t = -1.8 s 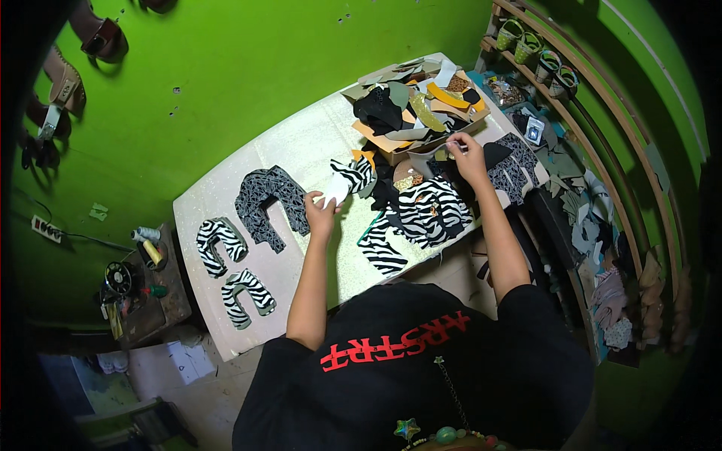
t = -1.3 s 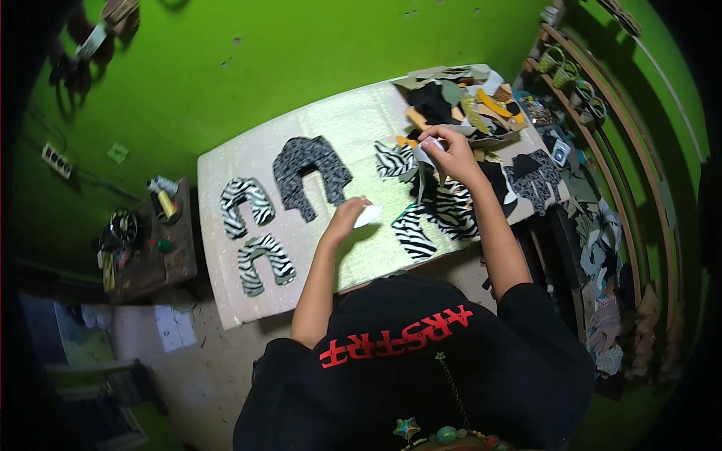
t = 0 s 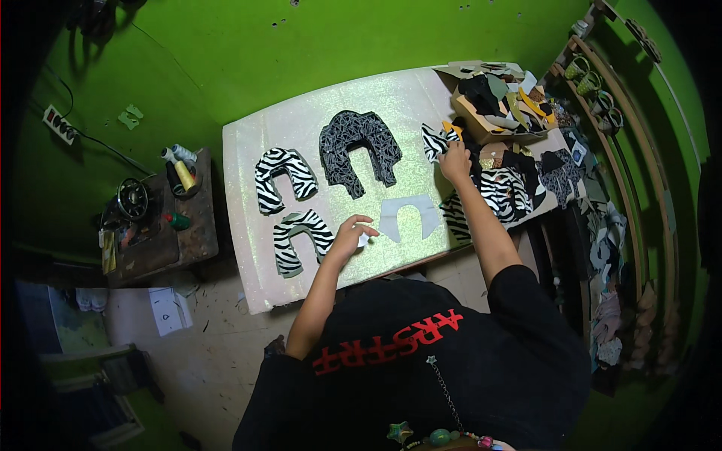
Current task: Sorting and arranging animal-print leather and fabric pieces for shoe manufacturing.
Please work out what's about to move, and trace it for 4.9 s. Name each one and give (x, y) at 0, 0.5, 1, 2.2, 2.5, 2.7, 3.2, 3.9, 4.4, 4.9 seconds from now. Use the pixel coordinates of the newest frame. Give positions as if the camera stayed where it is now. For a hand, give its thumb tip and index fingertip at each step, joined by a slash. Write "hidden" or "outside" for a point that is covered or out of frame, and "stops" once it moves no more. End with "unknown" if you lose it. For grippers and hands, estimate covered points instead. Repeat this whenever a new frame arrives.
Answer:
zebra-print toe cap piece: (437, 143) (432, 141) (388, 185) (297, 219) stops
left hand: (364, 233)/(371, 223) (381, 227)/(390, 224) (378, 217)/(378, 221) (288, 233)/(287, 243) (289, 234)/(284, 246) (286, 236)/(274, 245) (306, 253)/(276, 248) (299, 246)/(276, 233) (368, 241)/(366, 234) (397, 225)/(377, 216)
right hand: (440, 158)/(450, 146) (439, 155)/(447, 141) (385, 200)/(414, 163) (314, 217)/(320, 210) (315, 217)/(321, 210) (317, 213)/(325, 203) (319, 240)/(335, 222) (317, 245)/(330, 218) (402, 213)/(418, 195) (414, 214)/(421, 205)

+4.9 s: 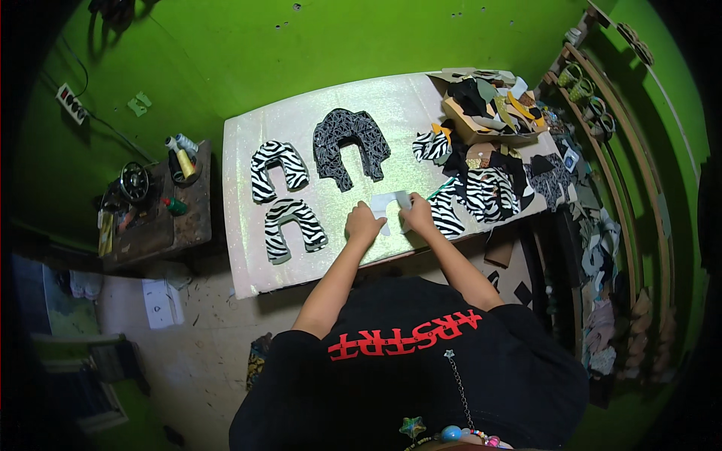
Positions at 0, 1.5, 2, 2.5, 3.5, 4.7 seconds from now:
white half-round lining piece: hidden hidden (264, 228) (270, 225) (283, 208) (286, 210)
light grey U-shaped lining piece: (389, 200) (293, 214) (289, 236) stops
left hand: (384, 221)/(365, 211) (276, 233)/(273, 229) (268, 218)/(266, 210) (280, 219)/(276, 198) (278, 217)/(277, 216) (278, 224)/(280, 222)
right hand: (401, 211)/(408, 202) (311, 221)/(318, 212) (286, 219)/(289, 213) (281, 219)/(283, 214) (295, 211)/(299, 213) (302, 213)/(312, 212)

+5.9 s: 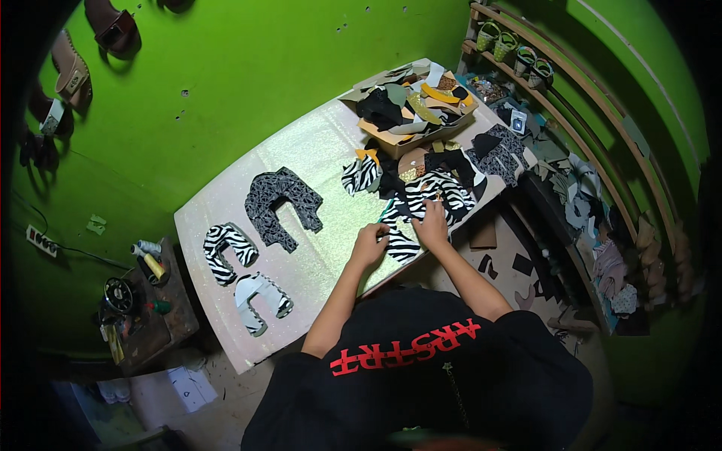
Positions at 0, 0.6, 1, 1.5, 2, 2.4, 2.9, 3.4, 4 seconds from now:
zebra-print U-shaped shoe upper: (431, 189) (419, 187) (371, 182) (274, 263) (254, 289) (252, 285) (253, 285) (255, 285) (248, 289)
left hand: (388, 239)/(387, 229) (401, 215)/(399, 215) (359, 213)/(361, 210) (270, 285)/(270, 279) (257, 308)/(253, 306) (255, 307)/(251, 307) (253, 309)/(244, 305) (251, 294)/(240, 287) (285, 292)/(274, 287)
right hand: (416, 222)/(427, 203) (405, 220)/(408, 210) (394, 210)/(402, 194) (303, 258)/(307, 254) (277, 284)/(283, 277) (278, 286)/(286, 277) (277, 286)/(285, 275) (305, 262)/(308, 254) (366, 180)/(383, 169)

